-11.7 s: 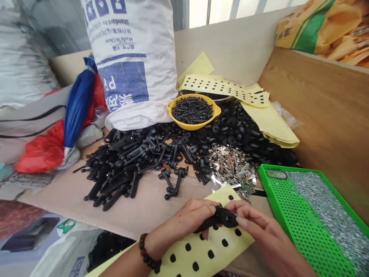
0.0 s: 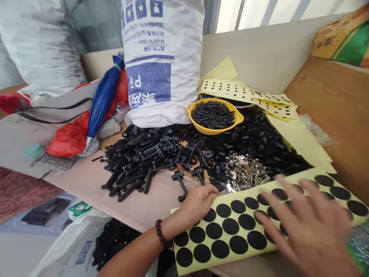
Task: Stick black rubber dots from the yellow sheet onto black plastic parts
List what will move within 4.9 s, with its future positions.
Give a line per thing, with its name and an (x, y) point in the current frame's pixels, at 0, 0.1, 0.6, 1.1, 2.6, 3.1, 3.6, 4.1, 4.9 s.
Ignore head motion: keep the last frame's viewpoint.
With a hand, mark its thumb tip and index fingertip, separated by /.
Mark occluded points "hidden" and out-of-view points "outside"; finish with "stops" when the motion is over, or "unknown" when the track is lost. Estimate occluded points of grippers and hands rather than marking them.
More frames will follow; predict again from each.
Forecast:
yellow sheet of large black dots: (268, 217) (269, 214) (264, 205) (266, 202) (250, 206) (264, 200) stops
black plastic crank part: (181, 185) (181, 185) (181, 185) (181, 185) (181, 185) (174, 181) (181, 191) (191, 194) (186, 201)
black rubber dot: hidden hidden (190, 210) (190, 210) (198, 221) (206, 221) (209, 211) (201, 220) (204, 224)
left hand: (213, 194)/(220, 197) (210, 189)/(217, 190) (195, 225)/(196, 217) (213, 248)/(213, 239) (190, 229)/(195, 230) (174, 186)/(178, 178) (182, 199)/(182, 183) (196, 218)/(200, 190) (191, 207)/(191, 193)
right hand: (250, 222)/(242, 200) (236, 239)/(224, 220) (246, 227)/(228, 211) (220, 232)/(212, 221) (206, 224)/(206, 230) (212, 220)/(217, 229) (210, 218)/(214, 227) (208, 219)/(211, 226) (214, 222)/(218, 231)

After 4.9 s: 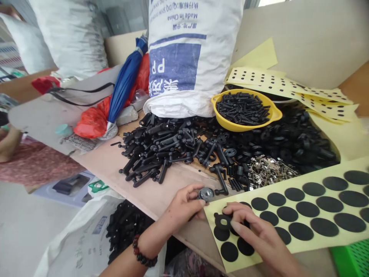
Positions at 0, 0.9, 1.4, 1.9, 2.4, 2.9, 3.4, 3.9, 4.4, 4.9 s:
black plastic crank part: (204, 195) (222, 217) (222, 217) (221, 214) (219, 215) (217, 217) (146, 213) hidden hidden hidden
black rubber dot: (223, 222) (233, 215) (231, 216) (230, 216) (227, 216) (225, 217) (150, 211) hidden hidden hidden
black rubber dot: (221, 234) (221, 234) (221, 234) (221, 234) (221, 234) (221, 234) (221, 234) (221, 234) (220, 233) (219, 244)
left hand: (210, 202)/(208, 188) (223, 207)/(234, 211) (222, 210)/(232, 213) (223, 217)/(231, 210) (225, 221)/(231, 220) (223, 223)/(227, 212) (152, 217)/(152, 205) (224, 257)/(221, 240) (222, 254)/(219, 236) (212, 235)/(214, 229)
right hand: (233, 221)/(237, 231) (242, 215)/(246, 227) (241, 216)/(245, 226) (239, 216)/(246, 229) (238, 218)/(239, 229) (235, 215)/(230, 218) (235, 233)/(229, 233) (234, 235)/(227, 235) (231, 232)/(229, 241) (230, 243)/(231, 255)

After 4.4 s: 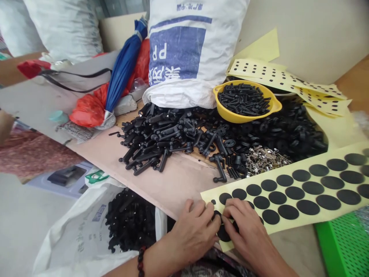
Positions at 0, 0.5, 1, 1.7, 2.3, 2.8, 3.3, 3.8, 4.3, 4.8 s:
yellow sheet of large black dots: (287, 195) (288, 194) (313, 188) stops
black plastic crank part: (220, 168) (220, 168) (219, 157) (232, 200) (231, 203) (231, 206) (226, 210) (224, 212) (231, 209) (228, 211)
black rubber dot: (217, 217) (215, 226) (235, 212) (251, 205) (244, 204) (242, 206) (241, 206) (242, 207) (244, 209) (240, 210)
left hand: (219, 234)/(216, 220) (210, 217)/(212, 213) (217, 170)/(220, 156) (232, 213)/(243, 198) (230, 216)/(242, 195) (231, 215)/(245, 199) (238, 204)/(247, 205) (236, 202)/(247, 208) (232, 215)/(246, 209) (237, 210)/(245, 213)
right hand: (227, 215)/(225, 223) (226, 225)/(227, 235) (250, 213)/(251, 225) (264, 204)/(266, 219) (255, 204)/(260, 218) (254, 205)/(258, 219) (252, 205)/(256, 217) (251, 206)/(256, 217) (254, 207)/(261, 219) (249, 208)/(253, 219)

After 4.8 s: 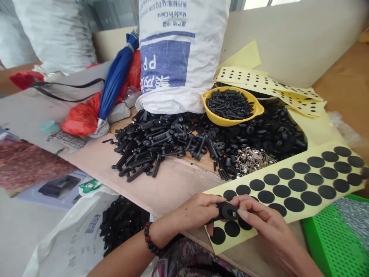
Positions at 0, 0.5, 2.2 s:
black plastic crank part: (219, 213) (220, 213) (155, 230)
black rubber dot: (230, 212) (230, 211) (162, 227)
left hand: (227, 212)/(235, 214) (226, 210)/(233, 210) (167, 240)/(172, 230)
right hand: (238, 209)/(243, 220) (237, 209)/(242, 220) (241, 231)/(231, 218)

